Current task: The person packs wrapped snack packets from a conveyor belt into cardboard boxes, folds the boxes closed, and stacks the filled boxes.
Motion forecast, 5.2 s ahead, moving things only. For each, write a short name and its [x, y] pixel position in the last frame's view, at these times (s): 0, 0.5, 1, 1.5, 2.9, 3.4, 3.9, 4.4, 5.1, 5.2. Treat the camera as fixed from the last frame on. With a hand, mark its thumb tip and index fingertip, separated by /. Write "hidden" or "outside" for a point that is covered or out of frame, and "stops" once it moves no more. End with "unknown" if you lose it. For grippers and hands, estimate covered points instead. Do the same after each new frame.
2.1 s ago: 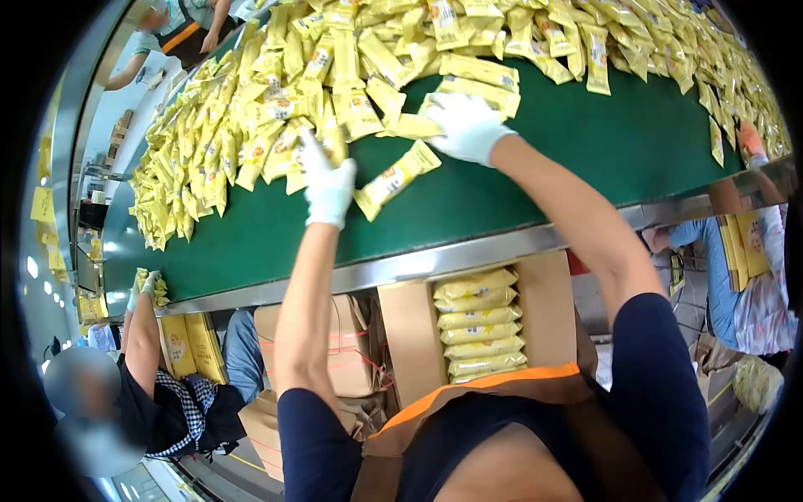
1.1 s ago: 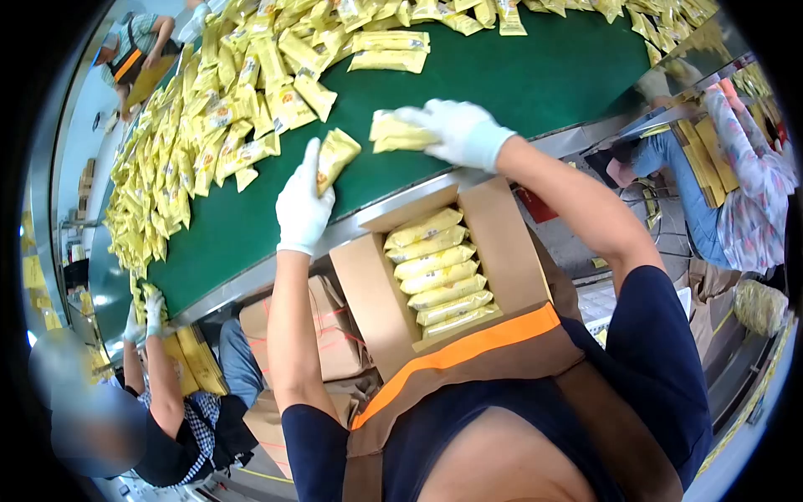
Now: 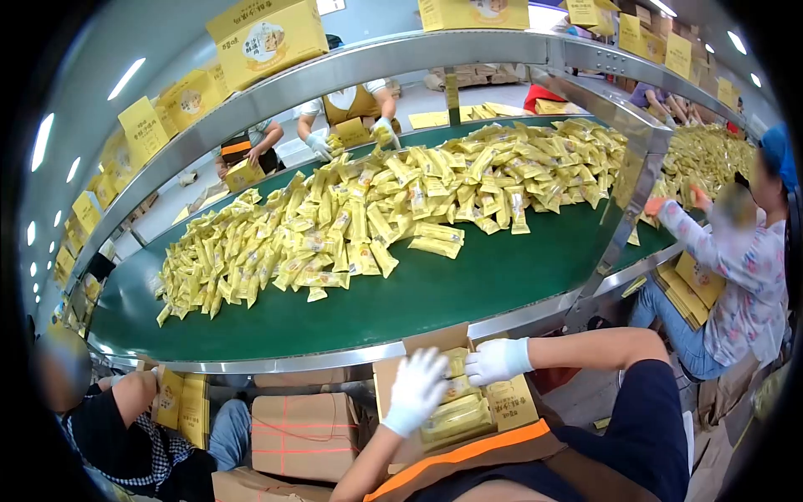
yellow cardboard box: [457, 395] [303, 113] [365, 14] [323, 36] hidden hidden hidden hidden hidden hidden
yellow cardboard box: hidden [465, 389] [465, 389] [465, 389] [458, 385] [482, 393] [490, 400] [468, 385] [491, 383] [492, 384]
left hand: [446, 383]/[443, 359] [416, 402]/[408, 383] [431, 407]/[420, 388] [431, 407]/[418, 385] [389, 381]/[383, 362] [434, 393]/[454, 372] [485, 349]/[465, 291] [401, 344]/[418, 341] [474, 377]/[479, 340] [461, 380]/[471, 344]
right hand: [485, 383]/[476, 380] [414, 85]/[411, 64] outside [351, 44]/[330, 32] [526, 338]/[535, 335] [499, 386]/[493, 386] [514, 365]/[507, 357] [531, 374]/[509, 368] [507, 424]/[512, 409] [518, 386]/[525, 353]

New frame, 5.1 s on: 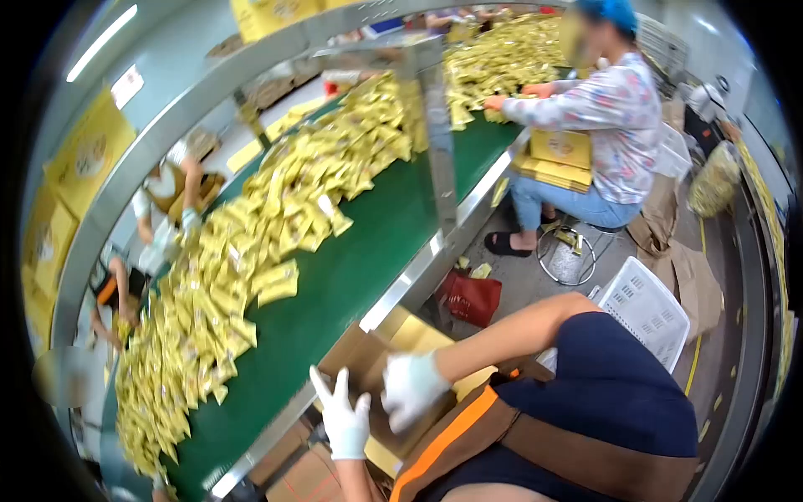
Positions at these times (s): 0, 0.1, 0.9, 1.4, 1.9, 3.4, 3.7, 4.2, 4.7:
yellow cardboard box: [383, 389] [388, 387] [406, 376] stops
bunch of yellow snack packets: hidden hidden hidden hidden [256, 345] [299, 351] [290, 354] [298, 358] [292, 317]
bunch of yellow snack packets: hidden hidden hidden hidden hidden [349, 275] [341, 261] [362, 258] [320, 296]
left hand: [357, 398]/[337, 367] [353, 404]/[335, 373] [317, 377]/[278, 361] [247, 336]/[225, 334] [284, 350]/[271, 333] [303, 372]/[284, 348] [298, 365]/[275, 352] [308, 372]/[281, 360] [297, 305]/[286, 307]
right hand: [413, 423]/[412, 405] [406, 381]/[392, 348] [321, 277]/[306, 249] [229, 263]/[221, 238] [297, 279]/[268, 273] [359, 282]/[355, 265] [340, 266]/[348, 251] [380, 266]/[365, 243] [321, 309]/[316, 286]

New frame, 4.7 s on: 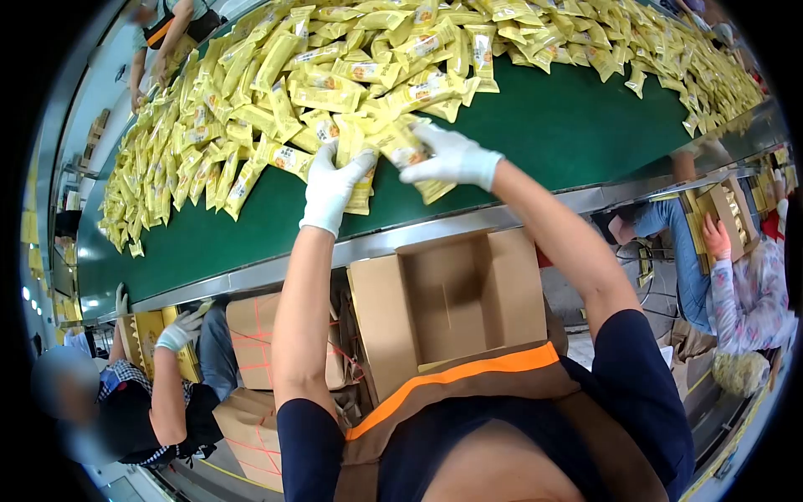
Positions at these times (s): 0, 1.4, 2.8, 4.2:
bunch of yellow snack packets: [354, 163] [416, 188] [347, 197] hidden
bunch of yellow snack packets: [412, 157] [454, 153] [542, 144] hidden
left hand: [372, 154]/[354, 142] [422, 221]/[413, 168] [362, 218]/[316, 160] [496, 291]/[506, 272]
right hand: [402, 179]/[413, 137] [486, 177]/[456, 138] [569, 116]/[522, 114] [496, 349]/[472, 345]

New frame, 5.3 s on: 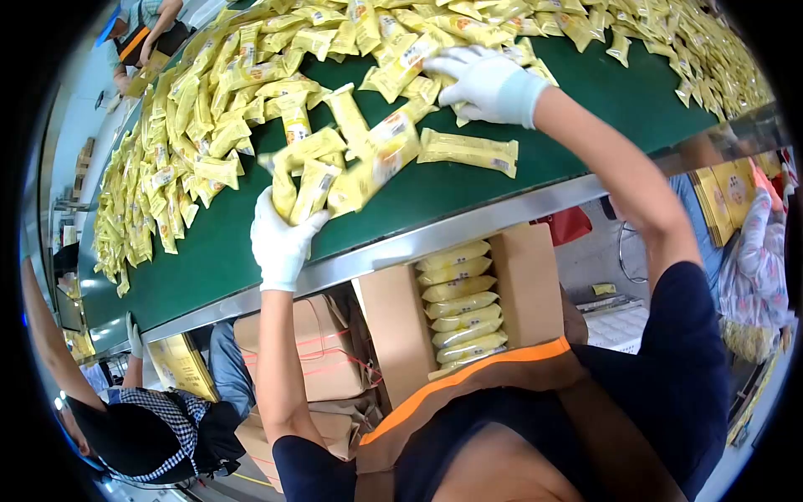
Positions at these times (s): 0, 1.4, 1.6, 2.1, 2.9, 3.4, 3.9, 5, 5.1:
bunch of yellow snack packets: [301, 191] [358, 190] [359, 189] [357, 197] [314, 183] [335, 198] [312, 213] [366, 284] [484, 293]
bunch of yellow snack packets: hidden [562, 131] [543, 89] [440, 72] [456, 86] [535, 154] [529, 139] [478, 337] [479, 357]
left hand: [325, 210]/[282, 186] [352, 219]/[341, 180] [357, 220]/[342, 179] [368, 230]/[332, 186] [333, 185]/[306, 165] [356, 208]/[314, 177] [325, 222]/[276, 191] [417, 282]/[378, 244] [499, 361]/[470, 262]
right hand: [458, 110]/[449, 100] [572, 160]/[582, 124] [546, 85]/[539, 81] [439, 94]/[450, 54] [442, 94]/[480, 59] [546, 186]/[543, 131] [540, 171]/[541, 116] [493, 361]/[454, 341] [494, 358]/[455, 346]

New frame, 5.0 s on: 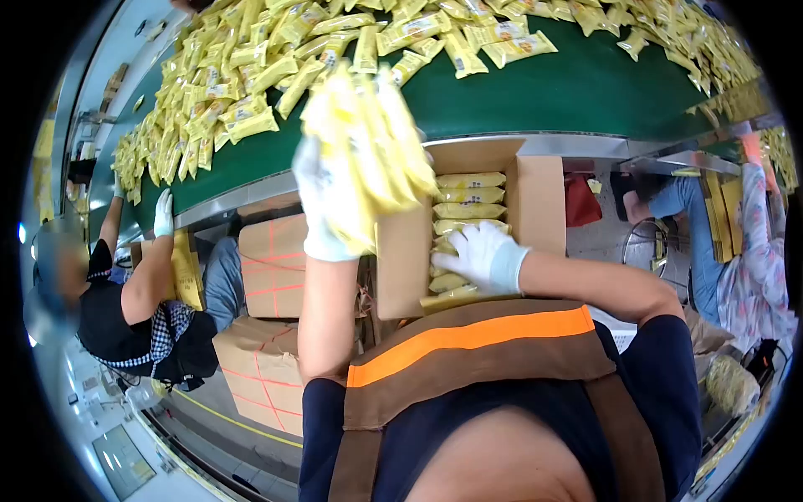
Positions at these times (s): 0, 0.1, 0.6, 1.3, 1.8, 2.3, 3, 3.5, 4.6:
bunch of yellow snack packets: [366, 151] [466, 167] [507, 197] [482, 187] [482, 187] [482, 187] [482, 187] hidden hidden
bunch of yellow snack packets: [462, 261] [460, 281] [469, 282] [485, 256] [485, 256] [485, 256] [485, 256] hidden hidden
bunch of yellow snack packets: hidden hidden hidden hidden [373, 41] [375, 74] [396, 102] [506, 188] hidden
bunch of yellow snack packets: hidden hidden hidden [504, 44] [518, 87] [508, 22] [557, 90] [488, 272] hidden
left hand: [409, 148]/[383, 93] [470, 220]/[453, 122] [495, 221]/[527, 176] [482, 224]/[518, 193] [368, 67]/[352, 36] [361, 99]/[364, 56] [397, 131]/[383, 90] [491, 218]/[513, 188] [464, 227]/[458, 202]
right hand: [474, 287]/[438, 256] [475, 284]/[438, 261] [480, 286]/[448, 264] [497, 32]/[489, 4] [537, 109]/[533, 79] [525, 27]/[523, 29] [575, 128]/[556, 92] [510, 279]/[492, 252] unknown

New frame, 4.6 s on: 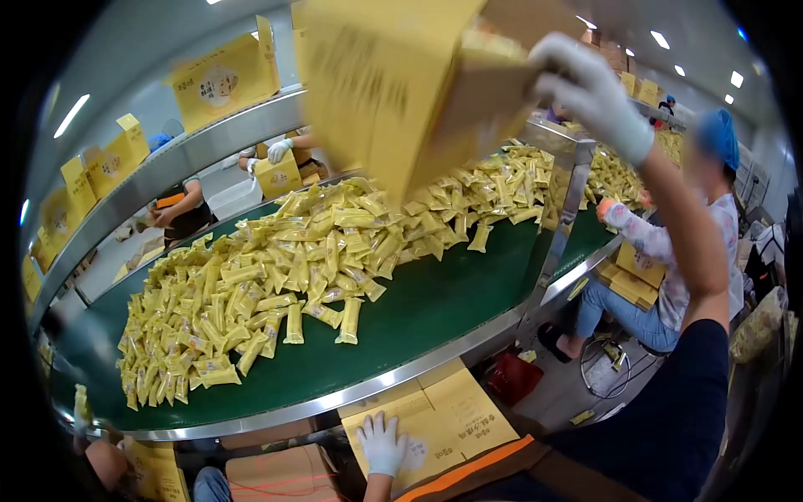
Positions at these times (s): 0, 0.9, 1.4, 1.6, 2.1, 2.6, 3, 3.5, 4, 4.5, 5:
yellow cardboard box: [420, 82] [408, 57] [409, 57] [409, 57] hidden hidden hidden hidden hidden hidden hidden
yellow cardboard box: [429, 427] [429, 427] [429, 427] [430, 431] [432, 433] [440, 437] [428, 400] [458, 399] [452, 404] [457, 424] [446, 404]
left hand: [404, 435]/[393, 420] [419, 431]/[408, 413] [398, 429]/[370, 417] [376, 441]/[367, 433] [371, 451]/[363, 444] [378, 453]/[373, 442] [351, 413]/[352, 373] [487, 439]/[482, 416] [446, 399]/[418, 367] [401, 419]/[387, 404] [401, 437]/[393, 427]
right hand: [536, 87]/[530, 73] [412, 47]/[414, 31] [444, 276]/[436, 273] [484, 392]/[488, 373] [499, 402]/[503, 381] [498, 400]/[491, 395] [458, 404]/[468, 397] [478, 356]/[468, 330] [495, 322]/[482, 320] [508, 385]/[472, 372] [474, 456]/[447, 434]

